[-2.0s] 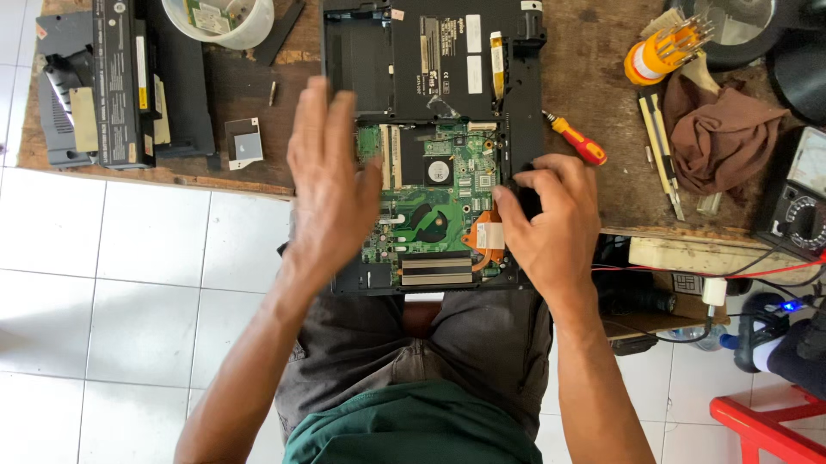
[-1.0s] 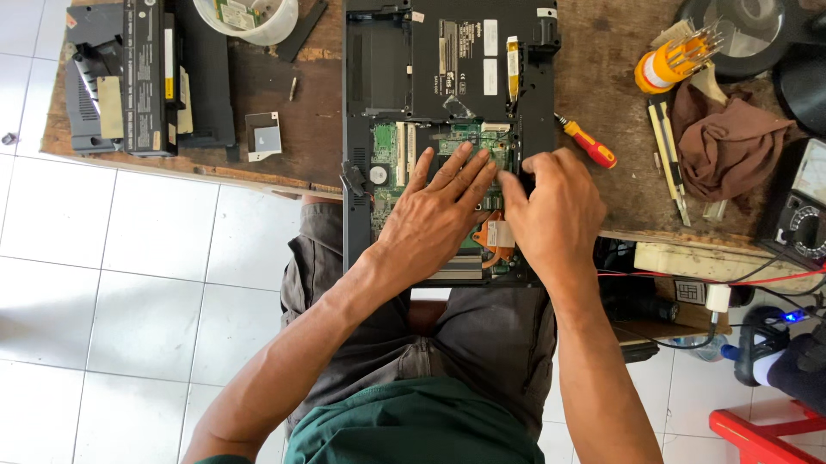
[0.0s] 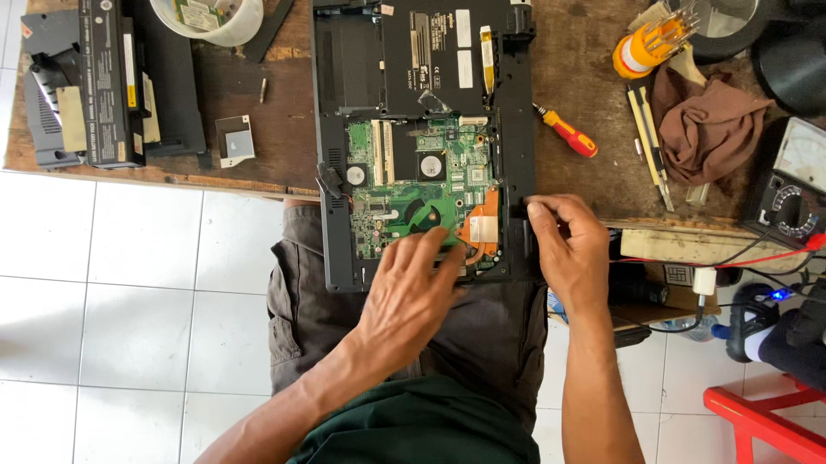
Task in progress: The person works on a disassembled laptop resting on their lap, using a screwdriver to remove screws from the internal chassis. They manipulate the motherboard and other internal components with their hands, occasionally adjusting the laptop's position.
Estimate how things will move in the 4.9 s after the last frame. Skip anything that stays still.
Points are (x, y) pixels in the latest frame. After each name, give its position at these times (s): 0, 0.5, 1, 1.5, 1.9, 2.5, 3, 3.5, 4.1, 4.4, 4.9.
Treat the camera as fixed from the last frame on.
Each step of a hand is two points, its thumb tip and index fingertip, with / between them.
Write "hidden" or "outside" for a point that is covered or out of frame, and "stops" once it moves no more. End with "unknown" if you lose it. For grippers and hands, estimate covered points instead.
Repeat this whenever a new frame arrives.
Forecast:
left hand: (464, 290)/(460, 252) (452, 294)/(444, 252) (455, 288)/(447, 253) (426, 287)/(424, 256) (345, 266)/(316, 226) (374, 296)/(317, 225) (364, 270)/(321, 213) (358, 220)/(318, 192) (352, 217)/(316, 184) (350, 217)/(317, 185) (354, 159)/(311, 134)
right hand: (534, 204)/(529, 199) (539, 204)/(527, 199) (536, 209)/(526, 200) (499, 268)/(512, 226) (479, 287)/(486, 275) (473, 285)/(480, 281) (469, 288)/(481, 280) (404, 292)/(404, 251) stops

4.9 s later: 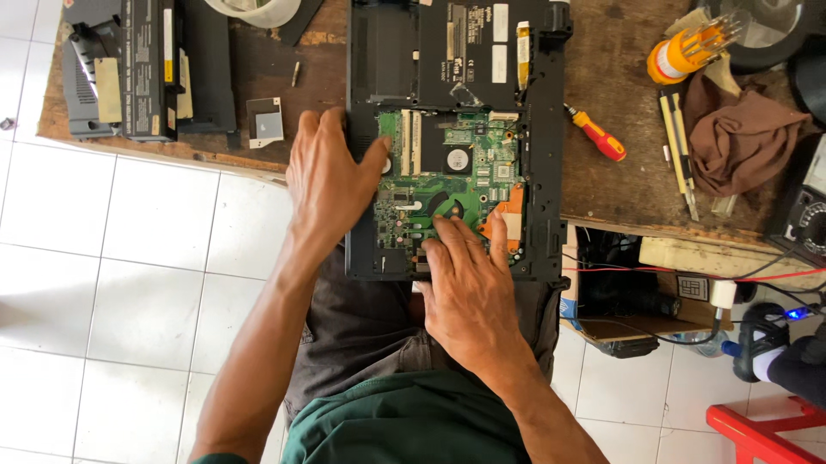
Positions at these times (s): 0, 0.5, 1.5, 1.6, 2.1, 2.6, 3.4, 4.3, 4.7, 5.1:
black opened laptop: (456, 133) (456, 132) (453, 135) (455, 132) (451, 132) (450, 131) (458, 224) (467, 225) stops
left hand: (383, 147)/(341, 120) (375, 134)/(343, 126) (376, 148)/(332, 130) (376, 144)/(333, 130) (379, 137)/(336, 120) (374, 135)/(334, 117) (386, 237)/(349, 221) (381, 240)/(352, 217) (378, 241)/(351, 222) (382, 245)/(355, 229)
right hand: (420, 282)/(427, 247) (420, 283)/(429, 247) (424, 280)/(427, 255) (422, 282)/(425, 254) (412, 297)/(422, 253) (553, 217)/(553, 209) (527, 318)/(539, 298) (402, 282)/(396, 249) (399, 284)/(395, 247) (393, 285)/(395, 247)

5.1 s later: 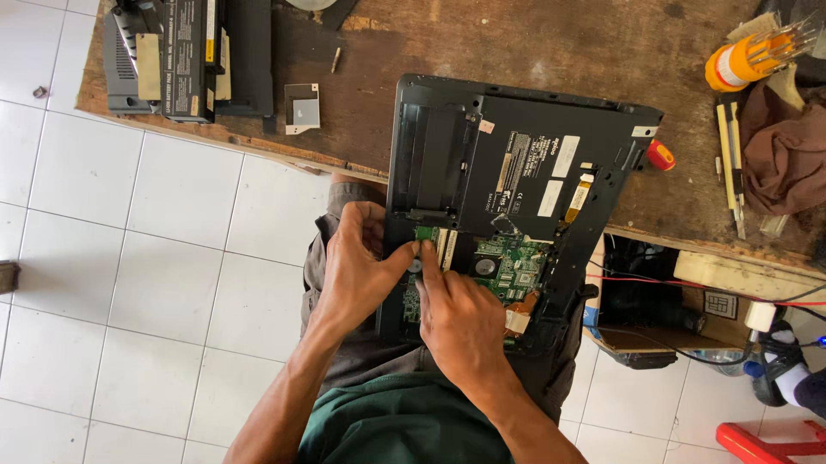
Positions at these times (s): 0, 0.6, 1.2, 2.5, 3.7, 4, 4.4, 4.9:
yellow flat ribbon cable: (578, 200) (578, 200) (578, 200) (578, 200) (559, 240) (555, 249) (575, 208) (580, 234)
left hand: (413, 242)/(386, 223) (410, 236)/(384, 224) (388, 240)/(380, 237) (383, 174)/(395, 159) (534, 264)/(569, 251) (517, 261)/(543, 267) (574, 203)/(581, 207) (544, 242)/(570, 164)
right hand: (420, 283)/(425, 245) (402, 267)/(408, 227) (376, 204)/(398, 197) (414, 207)/(413, 221) (569, 263)/(555, 241) (569, 268)/(565, 242) (576, 237)/(577, 228) (562, 233)/(567, 228)

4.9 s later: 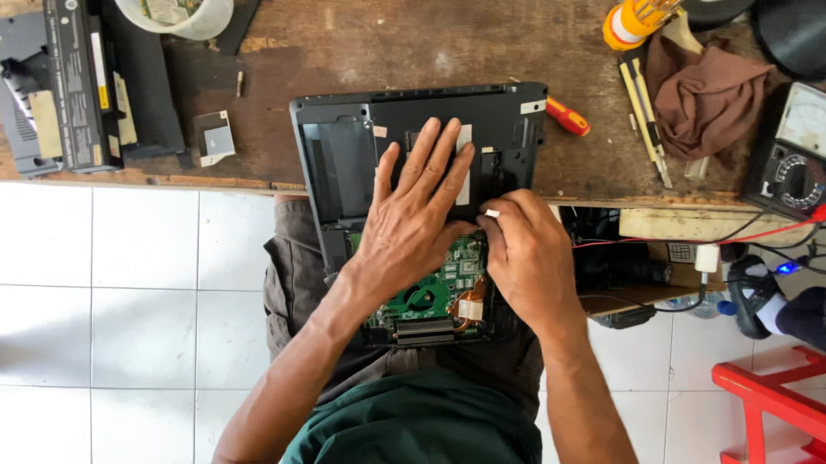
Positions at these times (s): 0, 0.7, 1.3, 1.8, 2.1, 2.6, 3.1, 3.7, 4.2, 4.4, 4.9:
yellow flat ribbon cable: (494, 214) (564, 208) (458, 208) (294, 80) outside outside outside outside hidden hidden hidden
red and yellow screwdriver: (561, 113) (561, 113) (561, 113) (561, 113) (561, 113) (561, 113) (561, 113) (561, 113) (579, 128) (573, 203) (506, 240)
left hand: (472, 227)/(471, 148) (466, 229)/(469, 151) (390, 231)/(428, 227) outside (286, 120)/(256, 61) (412, 239)/(370, 196) (411, 236)/(373, 220) (411, 235)/(372, 224) (411, 237)/(372, 199) (440, 229)/(406, 181) (480, 226)/(436, 159)
right hand: (482, 215)/(485, 209) (533, 206)/(530, 205) (468, 253)/(462, 247) (506, 242)/(502, 243) (517, 239)/(519, 227) (477, 247)/(485, 254) (478, 247)/(486, 257) (553, 175)/(573, 155) (575, 148)/(592, 134) (574, 211)/(590, 197) (504, 248)/(516, 237)

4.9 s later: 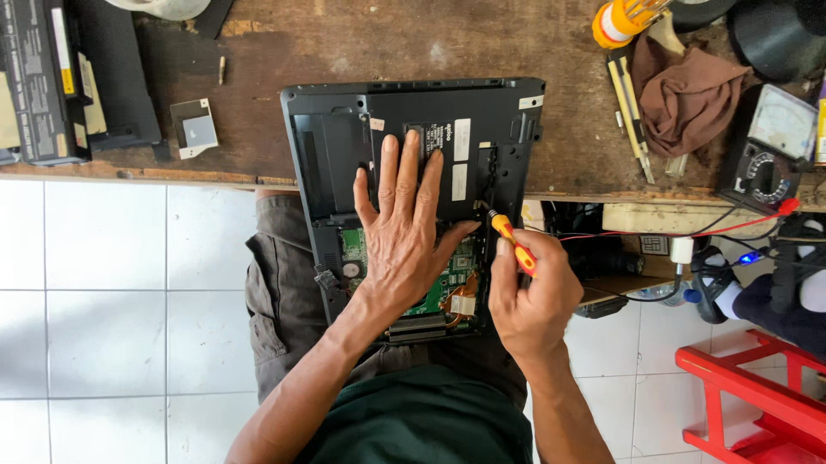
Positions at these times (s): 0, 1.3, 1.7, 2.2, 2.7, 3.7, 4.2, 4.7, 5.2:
red and yellow screwdriver: (510, 236) (490, 220) (494, 224) (498, 222) (512, 225) (508, 235) stops
right hand: (506, 244)/(518, 234) (484, 215)/(491, 199) (486, 219)/(493, 208) (479, 226)/(496, 201) (497, 216)/(511, 204) (497, 233)/(512, 216) (495, 223)/(519, 208) (495, 237)/(509, 219) (498, 234)/(515, 220)

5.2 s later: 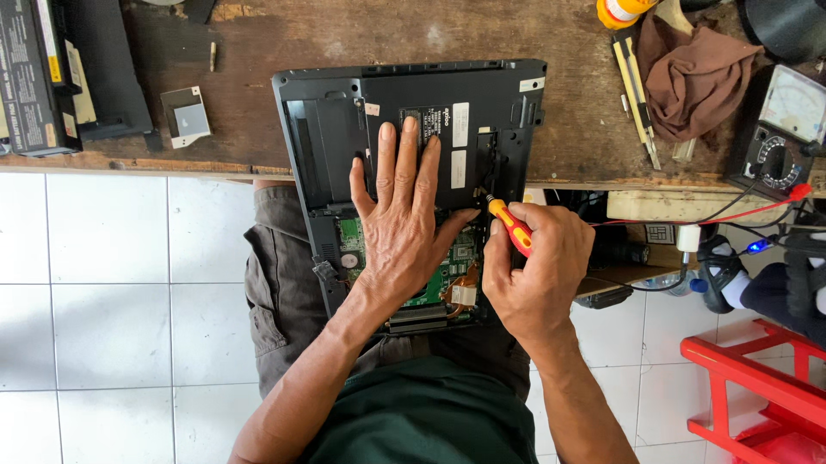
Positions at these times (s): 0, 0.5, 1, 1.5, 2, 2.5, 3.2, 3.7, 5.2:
red and yellow screwdriver: (508, 222) (485, 203) (497, 210) (510, 212) (513, 225) (535, 233) (544, 233) (543, 229) (491, 228)
left hand: (479, 210)/(438, 140) (476, 211)/(438, 141) (479, 210)/(437, 140) (481, 206)/(437, 142) (479, 203)/(436, 142) (493, 250)/(483, 218) (514, 251)/(479, 186) (482, 258)/(483, 223) (468, 254)/(463, 216)
right hand: (497, 222)/(514, 207) (483, 200)/(487, 184) (486, 212)/(498, 195) (495, 200)/(513, 196) (505, 223)/(517, 216) (527, 232)/(545, 227) (538, 232)/(560, 226) (539, 229)/(557, 222) (483, 227)/(487, 226)

